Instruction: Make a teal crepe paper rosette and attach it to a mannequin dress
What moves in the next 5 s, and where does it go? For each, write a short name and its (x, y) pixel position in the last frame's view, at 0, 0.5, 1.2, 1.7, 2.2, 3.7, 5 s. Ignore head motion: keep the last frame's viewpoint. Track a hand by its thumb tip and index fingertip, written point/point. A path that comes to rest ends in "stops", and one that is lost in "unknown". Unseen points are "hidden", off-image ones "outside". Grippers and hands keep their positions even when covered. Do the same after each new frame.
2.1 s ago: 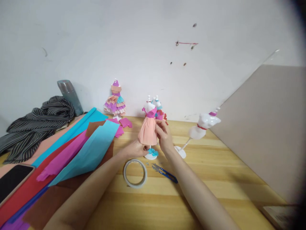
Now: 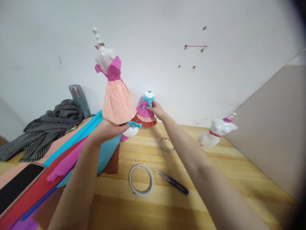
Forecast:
mini mannequin with peach skirt and magenta bodice: (117, 91) (126, 97) (167, 136) (165, 131) (165, 131) (162, 132) (161, 133)
teal crepe paper rosette: (134, 125) (140, 130) (162, 170) (151, 151) hidden (149, 139) (147, 138)
left hand: (128, 124)/(129, 119) (133, 131)/(130, 129) (154, 167)/(155, 163) (148, 153)/(147, 149) unknown

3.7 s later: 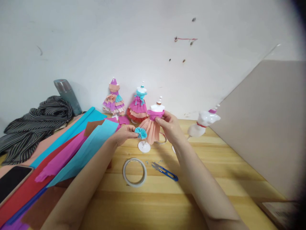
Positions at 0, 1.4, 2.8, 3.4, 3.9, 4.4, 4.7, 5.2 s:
left hand: (140, 135)/(138, 135) (138, 134)/(134, 133) (138, 135)/(133, 134) (138, 136)/(138, 124) stops
right hand: (155, 118)/(154, 114) (152, 119)/(152, 114) (150, 125)/(151, 120) (149, 125)/(149, 120) stops

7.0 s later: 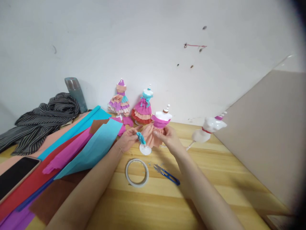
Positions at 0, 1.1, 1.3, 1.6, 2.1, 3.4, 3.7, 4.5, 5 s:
mini mannequin with peach skirt and magenta bodice: (155, 131) (155, 131) (155, 131) (155, 131) (155, 131) (156, 129) (172, 107) (169, 110) (167, 116)
teal crepe paper rosette: (142, 139) (141, 137) (141, 137) (141, 137) (140, 137) (142, 137) (157, 116) (159, 115) (152, 123)
left hand: (139, 136)/(137, 134) (134, 129)/(136, 133) (135, 132)/(138, 132) (139, 136)/(136, 135) (136, 132)/(136, 133) (134, 127)/(134, 131) (134, 129)/(134, 131) (135, 130)/(135, 131) (142, 128)/(141, 123)
right hand: (152, 131)/(151, 127) (152, 131)/(152, 128) (152, 131)/(152, 127) (152, 131)/(152, 127) (151, 132)/(152, 128) (157, 125)/(156, 122) (173, 102)/(171, 101) (170, 104)/(170, 103) (169, 108)/(168, 105)

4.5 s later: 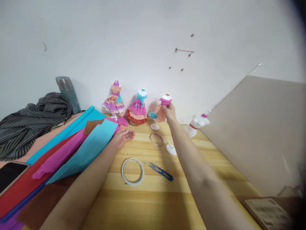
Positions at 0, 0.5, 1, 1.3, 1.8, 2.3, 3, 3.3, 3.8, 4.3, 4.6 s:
mini mannequin with peach skirt and magenta bodice: (162, 110) (160, 116) (151, 125) (151, 127) (152, 125) (152, 125) (150, 125) (149, 123) (151, 125) stops
teal crepe paper rosette: (153, 116) (146, 122) (141, 132) (140, 138) (141, 136) (140, 137) (144, 132) (151, 130) (154, 123) (150, 120) (150, 123)
left hand: (130, 130)/(130, 131) (137, 127)/(136, 123) (141, 133)/(138, 133) (140, 138)/(137, 138) (137, 133)/(136, 139) (137, 134)/(135, 140) (143, 133)/(137, 132) (148, 131)/(144, 131) (150, 124)/(148, 123) (148, 124)/(147, 120) (148, 125)/(149, 122)
right hand: (163, 105)/(163, 104) (162, 108)/(161, 106) (154, 117)/(153, 114) (151, 120)/(151, 116) (154, 118)/(154, 116) (154, 118)/(155, 116) (149, 123)/(150, 117) (155, 119)/(149, 117) (161, 116)/(153, 119) (157, 118)/(150, 115) (158, 118)/(151, 118)

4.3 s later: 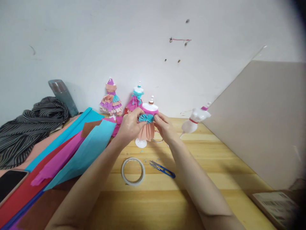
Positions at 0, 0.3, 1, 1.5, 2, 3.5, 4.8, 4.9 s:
left hand: (145, 122)/(144, 118) (145, 123)/(146, 121) (143, 125)/(140, 117) (144, 122)/(141, 97) (145, 124)/(146, 101) (145, 122)/(138, 100) (143, 121)/(143, 103) (144, 121)/(143, 103)
right hand: (154, 115)/(147, 112) (155, 115)/(148, 116) (154, 116)/(147, 117) (147, 124)/(145, 117) (147, 126)/(144, 120) (146, 123)/(144, 121) stops

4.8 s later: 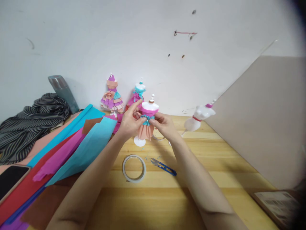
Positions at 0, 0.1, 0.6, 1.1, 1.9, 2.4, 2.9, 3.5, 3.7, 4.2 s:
left hand: (145, 118)/(144, 100) (145, 118)/(145, 100) (145, 118)/(144, 101) (141, 115)/(142, 104) (140, 117)/(138, 116) (142, 121)/(140, 124) (137, 117)/(132, 124) (129, 114)/(124, 121) (128, 112)/(124, 120) (127, 111)/(122, 118)
right hand: (149, 120)/(145, 118) (147, 120)/(144, 118) (150, 119)/(144, 116) (150, 119)/(144, 113) (150, 120)/(148, 114) (149, 122)/(148, 115) (152, 120)/(150, 118) (156, 118)/(155, 103) (158, 103)/(158, 96) (156, 90)/(155, 94)

